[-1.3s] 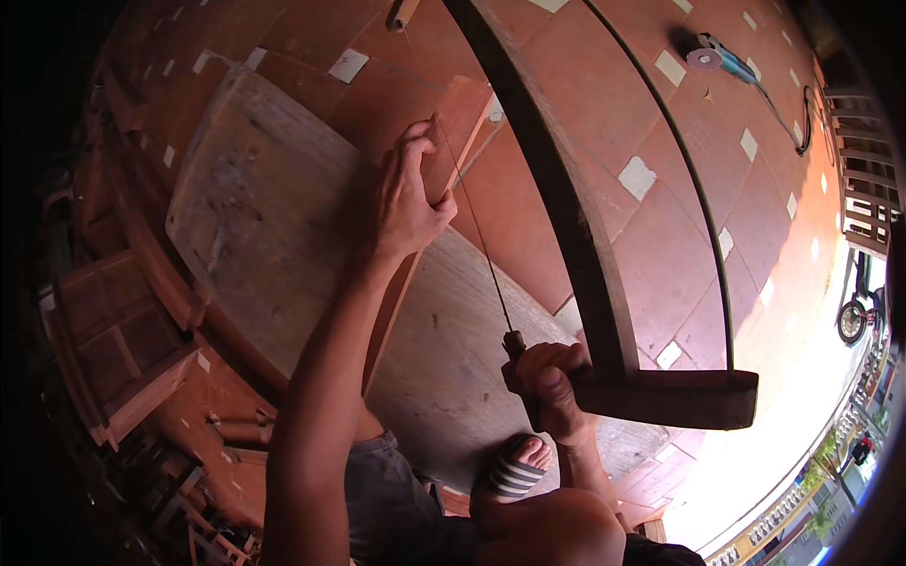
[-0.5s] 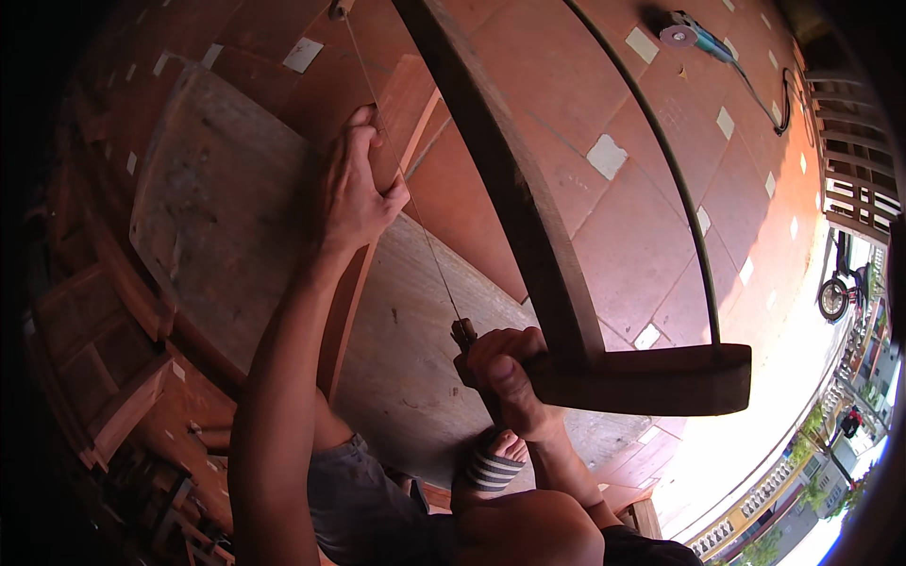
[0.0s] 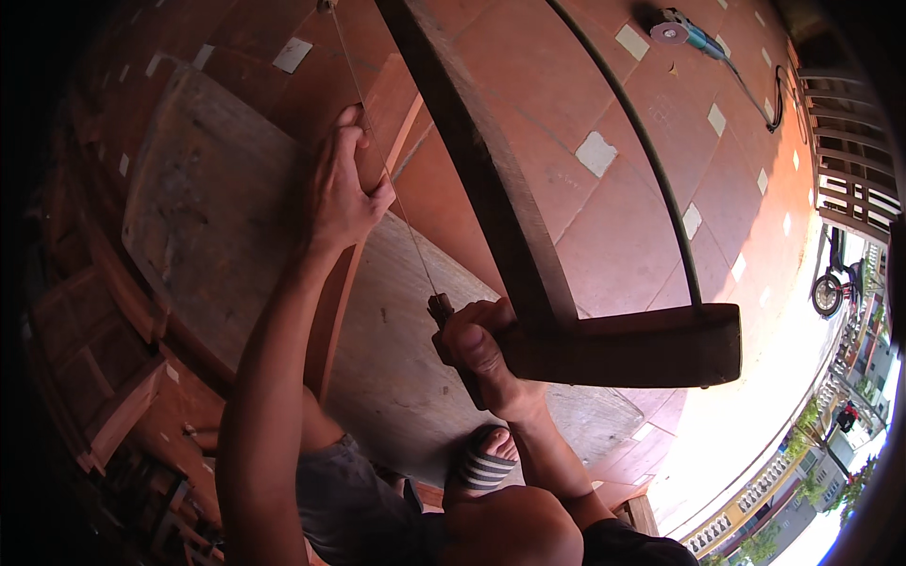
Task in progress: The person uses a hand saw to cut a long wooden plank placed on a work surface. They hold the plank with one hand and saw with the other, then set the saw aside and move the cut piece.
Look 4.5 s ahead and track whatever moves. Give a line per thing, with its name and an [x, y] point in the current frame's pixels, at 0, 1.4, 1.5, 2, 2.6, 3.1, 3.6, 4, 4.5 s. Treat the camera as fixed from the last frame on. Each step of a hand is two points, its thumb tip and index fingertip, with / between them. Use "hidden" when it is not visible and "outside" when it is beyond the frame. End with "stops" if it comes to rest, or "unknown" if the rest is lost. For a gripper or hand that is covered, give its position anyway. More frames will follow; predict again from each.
wooden frame saw: [488, 163] [494, 158] [469, 132] [525, 223] [533, 213] [461, 122] [463, 93] [544, 240] [501, 166]
left hand: [382, 177]/[363, 139] [385, 180]/[365, 131] [390, 173]/[360, 113] [387, 170]/[356, 135] [387, 167]/[363, 134] [387, 170]/[353, 133] [395, 167]/[364, 135] [390, 164]/[360, 127] [387, 167]/[355, 129]
right hand: [465, 331]/[461, 345] [477, 333]/[486, 354] [447, 243]/[439, 275] [523, 459]/[521, 463] [536, 445]/[531, 460] [447, 257]/[441, 291] [435, 189]/[440, 229] [537, 441]/[531, 452] [492, 329]/[494, 354]

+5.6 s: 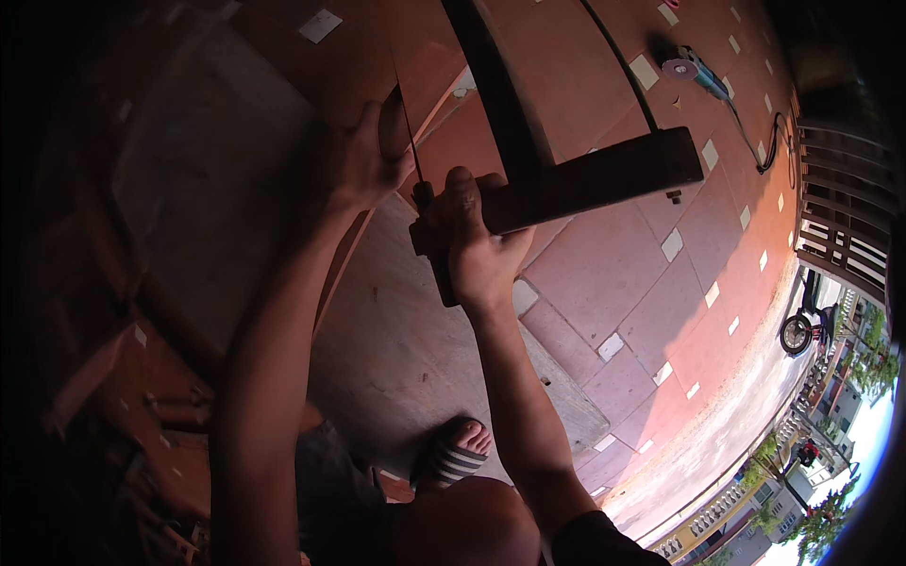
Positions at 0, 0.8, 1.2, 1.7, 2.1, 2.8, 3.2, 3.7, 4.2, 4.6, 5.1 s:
wooden frame saw: [495, 92] [478, 74] [531, 181] [537, 169] [488, 67] [479, 60] [451, 45] [723, 280] [689, 343] [672, 339] [668, 353]
long reddish wooden plank: [334, 276] [344, 256] [350, 247] [386, 134] [401, 128] [406, 126] [403, 126] [347, 215] [323, 201] [293, 306] [298, 247]
left hand: [402, 151]/[373, 109] [398, 160]/[375, 121] [395, 161]/[366, 131] [398, 154]/[369, 124] [406, 152]/[378, 121] [412, 153]/[385, 124] [409, 157]/[381, 127] [391, 136]/[360, 105] [363, 113]/[315, 56] [277, 291]/[267, 247] [301, 471]/[277, 453]
right hand: [457, 169]/[457, 207] [450, 161]/[448, 201] [522, 404]/[522, 424] [533, 404]/[529, 431] [473, 169]/[468, 207] [476, 175]/[471, 212] [467, 170]/[466, 211] [630, 476]/[632, 472] [631, 425]/[625, 437] [621, 418]/[620, 427] [613, 424]/[596, 448]

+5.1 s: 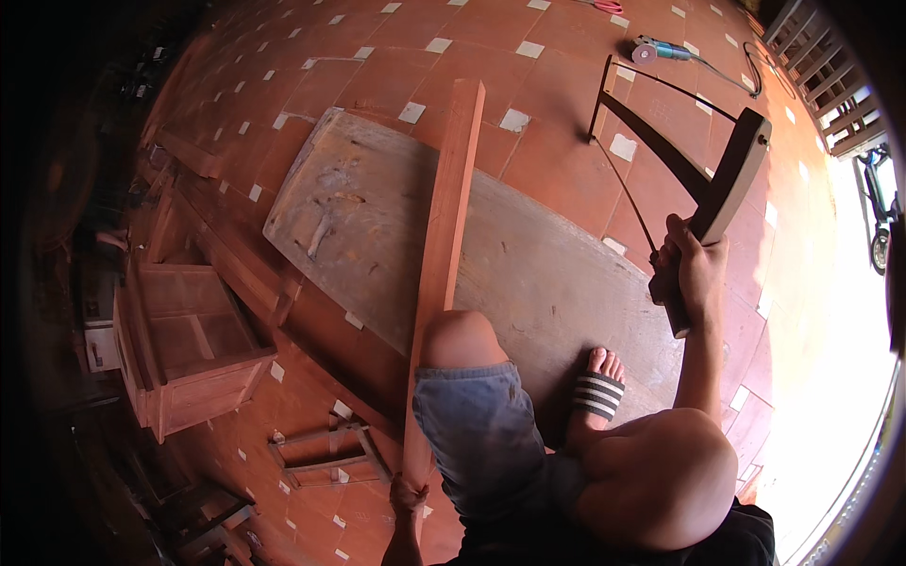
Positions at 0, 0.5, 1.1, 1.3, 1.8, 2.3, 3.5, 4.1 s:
wooden frame saw: [655, 141] [657, 150] [646, 151] [656, 150] [669, 137] [665, 128] [632, 155] [660, 144]
long reddish wooden plank: [437, 269] [442, 253] [439, 231] [455, 229] [464, 237] [469, 235] [464, 223] [478, 222]
left hand: [439, 474]/[415, 457] [432, 460]/[408, 446] [425, 415]/[401, 402] [429, 405]/[406, 391] [433, 392]/[410, 379] [433, 388]/[410, 378] [366, 322]/[357, 307] [517, 134]/[495, 120]
right hand: [672, 216]/[675, 243] [659, 230]/[664, 256] [650, 234]/[652, 262] [665, 232]/[666, 261] [693, 192]/[698, 209] [687, 191]/[691, 204] [676, 285]/[681, 291] [682, 264]/[684, 277]

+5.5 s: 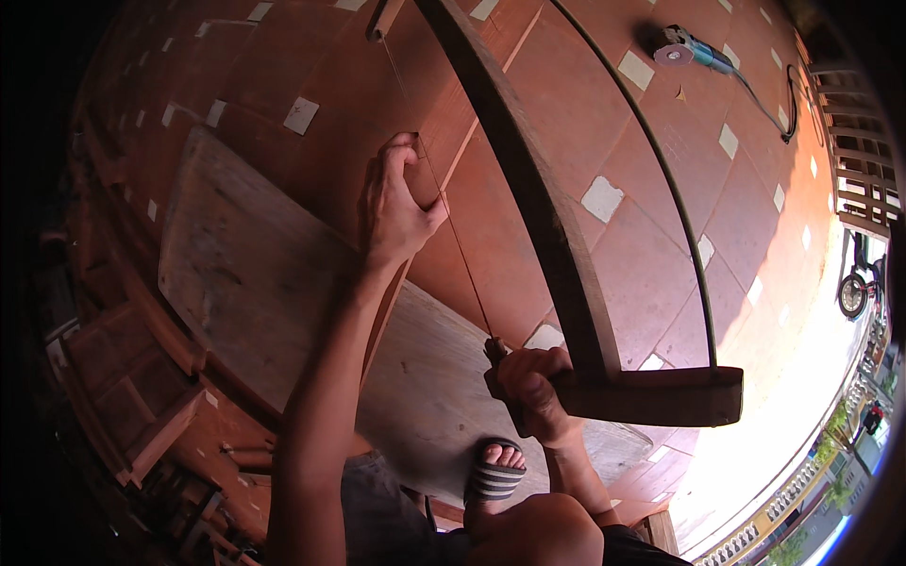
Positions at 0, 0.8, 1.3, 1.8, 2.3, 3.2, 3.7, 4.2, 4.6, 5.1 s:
wooden frame saw: [535, 184] [536, 199] [538, 203] [553, 228] [534, 185] [541, 207] [513, 139] [570, 244] [541, 214] [516, 143]
left hand: [437, 193]/[413, 158] [436, 190]/[412, 160] [434, 188]/[409, 159] [436, 189]/[409, 159] [438, 188]/[412, 157] [435, 191]/[402, 167] [439, 194]/[405, 169] [423, 194]/[399, 180] [437, 191]/[409, 168] [439, 193]/[405, 166]
right hand: [531, 380]/[522, 391] [509, 358]/[517, 366] [506, 356]/[515, 367] [522, 399]/[530, 408] [503, 326]/[503, 344] [521, 376]/[516, 392] [482, 240]/[486, 272] [541, 420]/[541, 435] [519, 353]/[511, 371] [482, 223]/[483, 261]

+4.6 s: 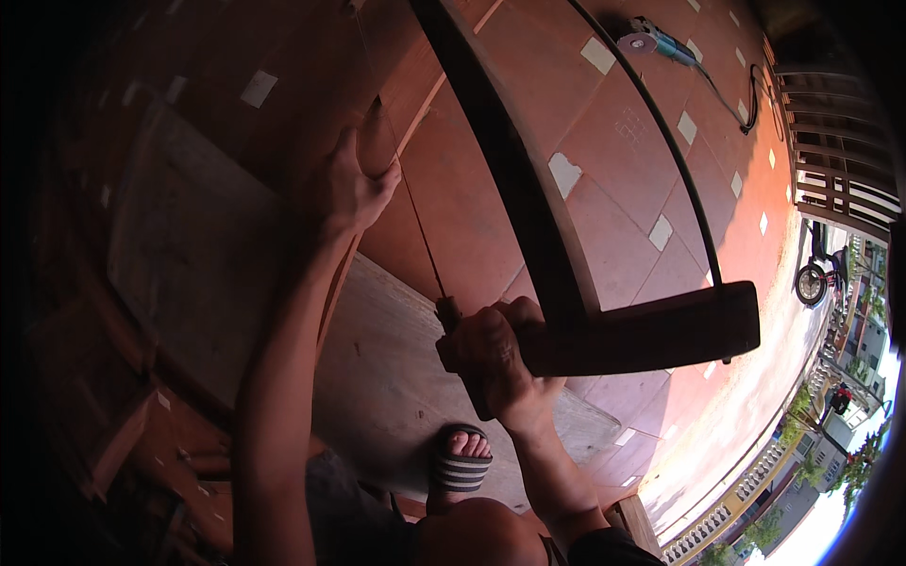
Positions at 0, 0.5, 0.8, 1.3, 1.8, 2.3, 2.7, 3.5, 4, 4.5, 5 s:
wooden frame saw: [517, 167] [494, 96] [557, 228] [508, 113] [502, 138] [561, 249] [486, 95] [512, 121] [509, 89] [558, 175] [526, 88]
long reddish wooden plank: [337, 283] [338, 287] [335, 280] [343, 281] [325, 291] [327, 291] [334, 281] [406, 141] [417, 132] [420, 130] [343, 253]
left hand: [400, 161]/[373, 137] [402, 163]/[369, 134] [407, 162]/[378, 131] [402, 156]/[368, 119] [409, 162]/[377, 121] [384, 169]/[355, 130] [402, 154]/[370, 107] [402, 160]/[368, 133] [412, 161]/[380, 129] [404, 161]/[373, 136] [409, 165]/[374, 139]
right hand: [493, 315]/[482, 338] [453, 176]/[453, 216] [535, 440]/[522, 445] [460, 211]/[456, 243] [481, 239]/[479, 272] [510, 447]/[504, 458] [448, 181]/[446, 211] [490, 251]/[492, 286] [473, 174]/[469, 206] [554, 414]/[549, 438] [512, 307]/[519, 326]

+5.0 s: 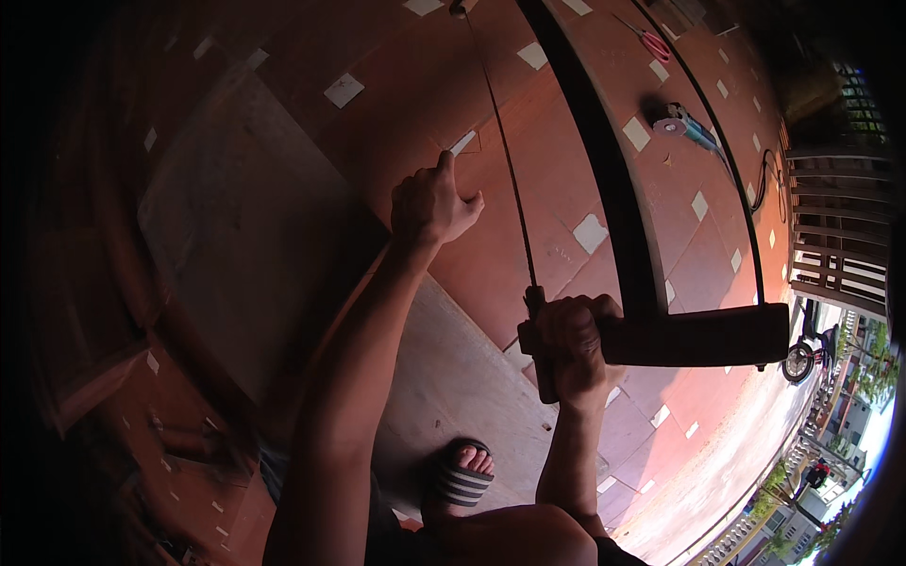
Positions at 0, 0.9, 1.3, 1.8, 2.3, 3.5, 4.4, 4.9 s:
wooden frame saw: [606, 156] [656, 345] [658, 356] [660, 368] [656, 363] [636, 344] [569, 237] [570, 247]
long reddish wooden plank: [375, 266] [369, 243] [369, 242] [396, 255] [391, 254] [376, 252] [382, 282] [377, 289]
left hand: [472, 194]/[444, 166] [267, 485]/[254, 444] [280, 485]/[259, 449] [285, 473]/[266, 442] [281, 471]/[264, 443] [237, 354]/[227, 326] [458, 216]/[459, 181] [459, 215]/[456, 181]
right hand: [575, 307]/[572, 327] [592, 458]/[590, 470] [599, 454]/[593, 468] [605, 455]/[599, 470] [603, 455]/[596, 471] [567, 465]/[566, 474] [543, 396]/[515, 401] [532, 399]/[526, 409]

